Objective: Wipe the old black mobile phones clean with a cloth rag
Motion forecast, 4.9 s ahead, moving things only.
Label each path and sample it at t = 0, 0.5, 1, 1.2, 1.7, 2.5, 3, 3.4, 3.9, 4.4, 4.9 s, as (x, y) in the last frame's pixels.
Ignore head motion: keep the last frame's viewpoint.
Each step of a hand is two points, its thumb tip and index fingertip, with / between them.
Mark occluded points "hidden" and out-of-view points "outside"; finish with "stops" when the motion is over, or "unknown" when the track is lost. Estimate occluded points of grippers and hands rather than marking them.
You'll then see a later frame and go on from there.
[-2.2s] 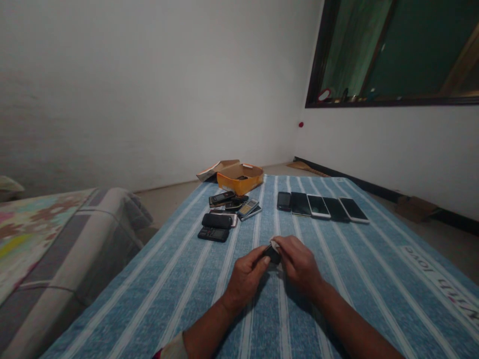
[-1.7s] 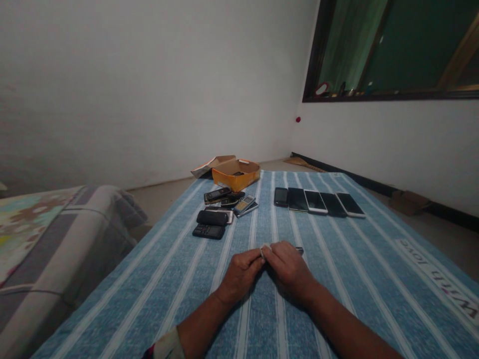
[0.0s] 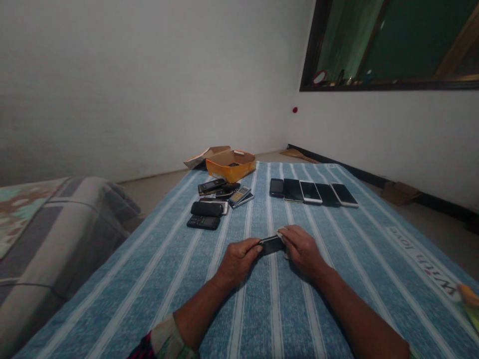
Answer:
black mobile phone: (272, 244) (271, 247) (272, 247) (273, 246) (275, 248) (273, 250) (273, 248) (268, 249) (270, 245) (273, 233) (270, 234)
whitish cloth rag: (282, 240) (277, 236) (274, 239) (289, 240) (286, 246) (278, 245) (276, 244) (266, 242) (276, 242) (279, 230) (270, 233)
left hand: (260, 247)/(266, 250) (261, 248)/(266, 253) (262, 249)/(268, 253) (263, 250)/(268, 254) (265, 252)/(269, 253) (266, 252)/(270, 250) (264, 249)/(270, 251) (264, 250)/(270, 253) (262, 247)/(267, 251) (267, 233)/(271, 238) (266, 233)/(271, 236)
right hand: (285, 238)/(275, 235) (281, 238)/(272, 236) (278, 240)/(271, 241) (291, 224)/(283, 223) (283, 219)/(277, 216) (293, 250)/(268, 237) (284, 246)/(271, 240) (270, 251)/(264, 243) (282, 242)/(270, 237) (286, 230)/(273, 222) (276, 235)/(265, 225)

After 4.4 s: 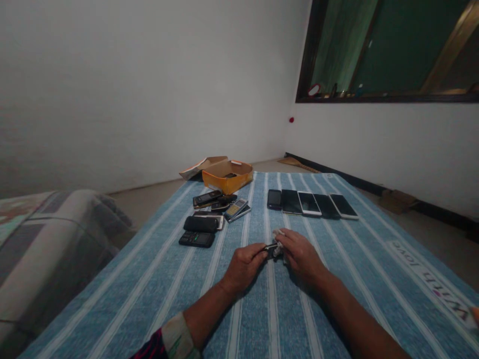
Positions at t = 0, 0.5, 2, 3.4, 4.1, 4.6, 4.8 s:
whitish cloth rag: (279, 247) (269, 251) (295, 243) (283, 236) (291, 240) (296, 248) (290, 240)
right hand: (287, 247)/(273, 238) (276, 253)/(264, 242) (300, 241)/(291, 230) (286, 248)/(277, 236) (296, 243)/(287, 232) stops

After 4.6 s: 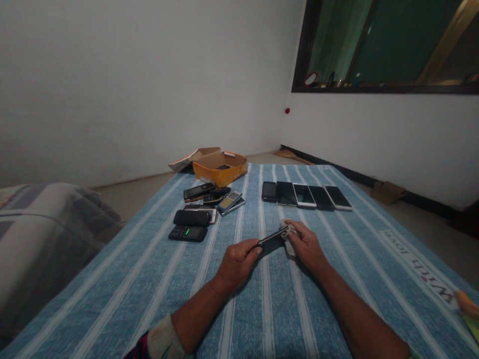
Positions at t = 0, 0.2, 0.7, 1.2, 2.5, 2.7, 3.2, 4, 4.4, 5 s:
black mobile phone: (272, 240) (272, 241) (265, 251) (267, 249) (265, 251) (265, 251) (266, 249) (270, 252) (271, 252) (277, 247)
whitish cloth rag: (290, 240) (284, 233) (264, 238) (269, 238) (265, 239) (266, 240) (269, 240) (277, 249) (282, 242) (262, 244)
left hand: (259, 248)/(263, 254) (260, 249)/(263, 256) (262, 253)/(266, 258) (262, 252)/(266, 257) (262, 253)/(267, 256) (262, 252)/(267, 256) (261, 250)/(265, 258) (264, 264)/(266, 262) (263, 267)/(266, 250) (263, 267)/(261, 238)
right hand: (289, 232)/(282, 223) (288, 234)/(278, 224) (270, 250)/(259, 241) (273, 249)/(264, 239) (270, 251)/(261, 242) (272, 249)/(262, 241) (274, 247)/(264, 238) (284, 247)/(274, 237) (287, 243)/(281, 239) (270, 260)/(258, 248)

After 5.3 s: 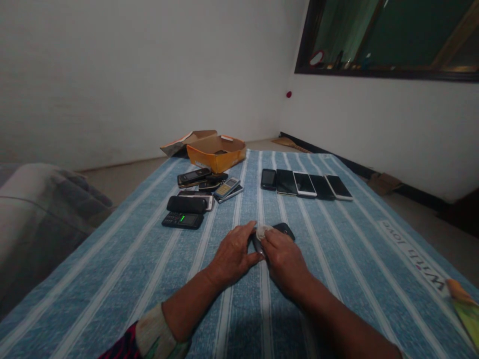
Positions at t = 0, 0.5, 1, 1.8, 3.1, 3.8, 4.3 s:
whitish cloth rag: (261, 231) (268, 233) (277, 227) (257, 231) (268, 225) (278, 232) (281, 230)
left hand: (259, 253)/(258, 223) (259, 255)/(259, 226) (260, 256)/(260, 227) (261, 252)/(258, 221) (260, 254)/(263, 228) (262, 254)/(264, 232) (262, 256)/(264, 236)
right hand: (268, 247)/(258, 236) (272, 249)/(263, 236) (280, 243)/(269, 230) (262, 246)/(250, 236) (271, 239)/(264, 230) (278, 246)/(275, 234) (281, 245)/(277, 234)

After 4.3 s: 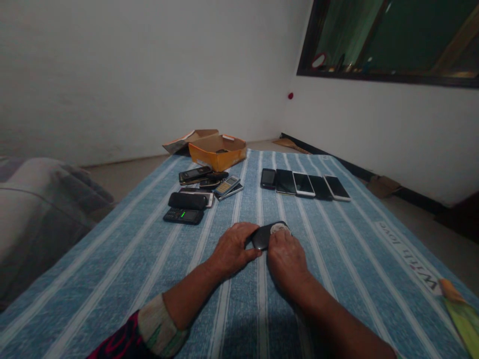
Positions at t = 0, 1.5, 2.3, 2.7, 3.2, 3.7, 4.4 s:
right hand: (278, 242)/(275, 232) (279, 240)/(275, 235) (273, 248)/(270, 246) (277, 244)/(273, 241) (274, 245)/(271, 242) (282, 235)/(277, 228) (282, 230)/(275, 223)

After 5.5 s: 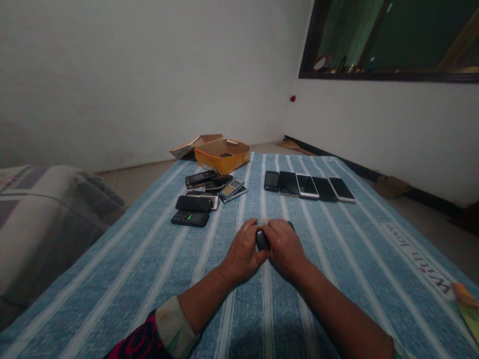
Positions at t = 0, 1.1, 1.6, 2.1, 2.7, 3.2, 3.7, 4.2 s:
whitish cloth rag: hidden (271, 221) (272, 228) (269, 232) (267, 239) (273, 244) stops
left hand: (266, 252)/(264, 232) (266, 252)/(262, 232) (264, 252)/(262, 236) (267, 253)/(268, 234) (266, 254)/(269, 239) (265, 254)/(269, 240) (265, 254)/(268, 240) (271, 262)/(270, 240)
right hand: (267, 234)/(263, 234) (272, 238)/(267, 227) (272, 244)/(264, 233) (272, 252)/(261, 235) (274, 258)/(259, 243) (280, 251)/(268, 237) (275, 250)/(265, 241) (278, 248)/(266, 242)

